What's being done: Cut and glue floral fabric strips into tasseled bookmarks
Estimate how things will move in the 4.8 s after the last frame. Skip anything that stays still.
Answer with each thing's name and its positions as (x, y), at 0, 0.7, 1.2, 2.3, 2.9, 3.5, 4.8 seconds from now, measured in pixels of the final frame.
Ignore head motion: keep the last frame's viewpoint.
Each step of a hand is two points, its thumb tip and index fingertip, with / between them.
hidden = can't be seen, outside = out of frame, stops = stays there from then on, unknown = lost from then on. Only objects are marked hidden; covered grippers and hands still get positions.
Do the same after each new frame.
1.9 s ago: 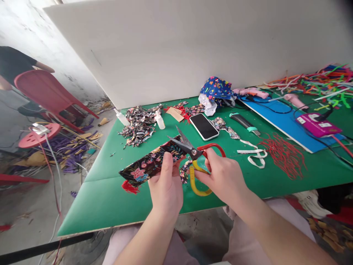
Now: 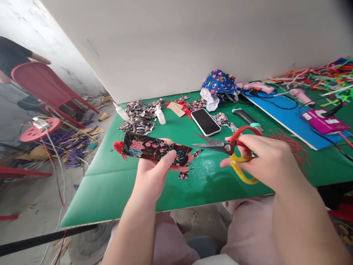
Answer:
scissors with red and yellow handles: (229, 149) (218, 155) (216, 156) (215, 155) (215, 154) (221, 153) (216, 157)
left hand: (176, 150)/(173, 145) (187, 156)/(176, 149) (190, 159)/(179, 150) (190, 156)/(185, 149) (189, 156)/(184, 152) (183, 156)/(171, 147) (192, 161)/(179, 153)
right hand: (222, 162)/(239, 153) (212, 173)/(225, 151) (216, 162)/(226, 152) (218, 160)/(227, 154) (223, 157)/(233, 160) (213, 167)/(229, 152) (213, 162)/(226, 156)

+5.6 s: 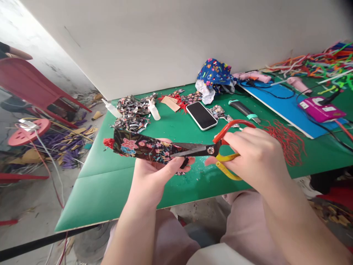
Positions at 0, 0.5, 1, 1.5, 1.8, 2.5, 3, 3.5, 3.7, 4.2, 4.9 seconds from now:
black floral bookmark with red tassel: (150, 149) (152, 147) (155, 147) (158, 146) (158, 146) (158, 146) (158, 145) (169, 147) (171, 147) (171, 148) (166, 146)
scissors with red and yellow handles: (213, 150) (220, 141) (209, 148) (206, 147) (206, 146) (206, 146) (213, 139) (207, 147) (206, 147) (206, 148) (208, 143)
left hand: (187, 156)/(172, 146) (184, 151)/(175, 146) (189, 154)/(184, 150) (191, 154)/(188, 152) (192, 153)/(188, 151) (192, 154)/(188, 151) (167, 145)/(175, 148) (183, 151)/(184, 143) (184, 154)/(184, 139) (183, 155)/(182, 142) (179, 151)/(184, 145)
right hand: (212, 152)/(225, 148) (209, 153)/(224, 143) (204, 155)/(220, 146) (206, 151)/(219, 146) (207, 150)/(218, 145) (207, 149)/(222, 149) (200, 161)/(218, 144) (204, 153)/(219, 148) (205, 153)/(219, 149) (206, 152)/(220, 150) (202, 159)/(217, 147)

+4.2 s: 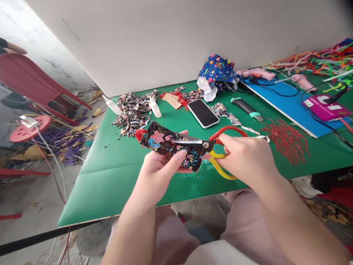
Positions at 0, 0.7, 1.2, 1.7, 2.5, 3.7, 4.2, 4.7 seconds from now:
black floral bookmark with red tassel: (173, 146) (168, 143) (185, 148) (179, 143) (145, 151) (149, 155) (161, 159) (161, 159)
scissors with red and yellow handles: (208, 146) (210, 141) (213, 144) (224, 139) (215, 164) (211, 167) (208, 168) (207, 170)
left hand: (185, 152)/(184, 139) (181, 149)/(185, 143) (181, 148)/(174, 128) (185, 151)/(183, 149) (165, 158)/(156, 155) (172, 162)/(167, 158) (180, 168)/(181, 163) (178, 169)/(182, 163)
right hand: (208, 150)/(223, 148) (204, 157)/(220, 145) (190, 162)/(197, 161) (209, 164)/(212, 158) (208, 190)/(230, 168) (205, 192)/(227, 171) (201, 200)/(217, 169) (199, 200)/(223, 172)

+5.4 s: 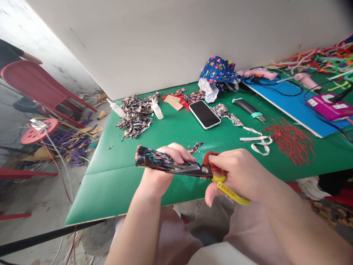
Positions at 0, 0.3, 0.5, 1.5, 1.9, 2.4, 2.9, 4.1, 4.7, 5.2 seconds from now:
black floral bookmark with red tassel: (162, 161) (161, 162) (163, 170) (169, 145) (176, 148) (183, 149) (183, 149) (184, 150) (185, 153) (169, 145)
scissors with red and yellow handles: (207, 171) (208, 170) (220, 156) (218, 147) (208, 154) (209, 154) (208, 154) (213, 148) (222, 133) (203, 116)
left hand: (182, 169)/(181, 164) (181, 171)/(182, 167) (179, 170)/(178, 164) (176, 149)/(174, 150) (182, 154)/(180, 153) (189, 152)/(186, 152) (189, 152)/(187, 154) (187, 152)/(186, 152) (189, 149)/(188, 146) (174, 143)/(174, 141)
right hand: (197, 201)/(228, 174) (199, 190)/(227, 175) (205, 178)/(228, 171) (209, 161)/(224, 149) (216, 159)/(218, 154) (215, 159)/(218, 154) (216, 158)/(219, 155) (212, 160)/(220, 150) (214, 140)/(218, 140) (197, 122)/(205, 115)

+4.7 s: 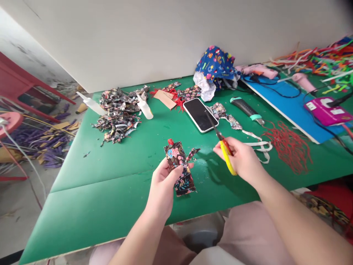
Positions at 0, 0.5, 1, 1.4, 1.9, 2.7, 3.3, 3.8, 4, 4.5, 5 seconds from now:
black floral bookmark with red tassel: (180, 168) (160, 159) (143, 162) (136, 159) (136, 156) (146, 154) (147, 151) (151, 152) (156, 154) stops
scissors with red and yellow handles: (222, 140) (200, 118) (194, 122) (183, 151) (182, 155) (197, 119) (210, 125) (195, 149) stops
left hand: (184, 163)/(184, 158) (166, 156)/(166, 152) (146, 157)/(149, 151) (135, 157)/(138, 148) (137, 155)/(138, 149) (148, 152)/(149, 145) (151, 150)/(151, 147) (157, 153)/(157, 153) (162, 156)/(162, 154) stops
right hand: (213, 148)/(217, 147) (193, 124)/(202, 117) (193, 130)/(201, 123) (184, 163)/(193, 151) (184, 165)/(194, 155) (204, 125)/(201, 123) (199, 134)/(205, 132) (191, 170)/(204, 151) (193, 164)/(205, 151) (196, 163)/(206, 150) (196, 161)/(207, 151)

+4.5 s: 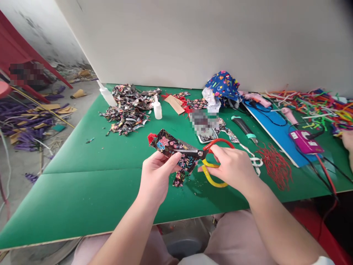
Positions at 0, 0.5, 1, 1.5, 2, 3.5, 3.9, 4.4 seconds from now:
black floral bookmark with red tassel: (175, 150) (175, 150) (171, 148) (171, 149) (171, 148) (158, 145) (163, 146) (165, 146)
scissors with red and yellow handles: (202, 154) (201, 153) (230, 121) (210, 122) (226, 117) (204, 158) stops
left hand: (181, 154)/(178, 152) (181, 154)/(177, 153) (177, 150)/(173, 151) (176, 149)/(173, 151) (174, 149)/(172, 149) (176, 158)/(169, 142) (180, 161)/(173, 142) (181, 161)/(173, 141)
right hand: (201, 165)/(211, 155) (202, 164)/(212, 156) (217, 129)/(218, 127) (212, 127)/(207, 121) (215, 124)/(215, 121) (203, 170)/(212, 157) (204, 170)/(212, 160) (206, 169)/(214, 160)

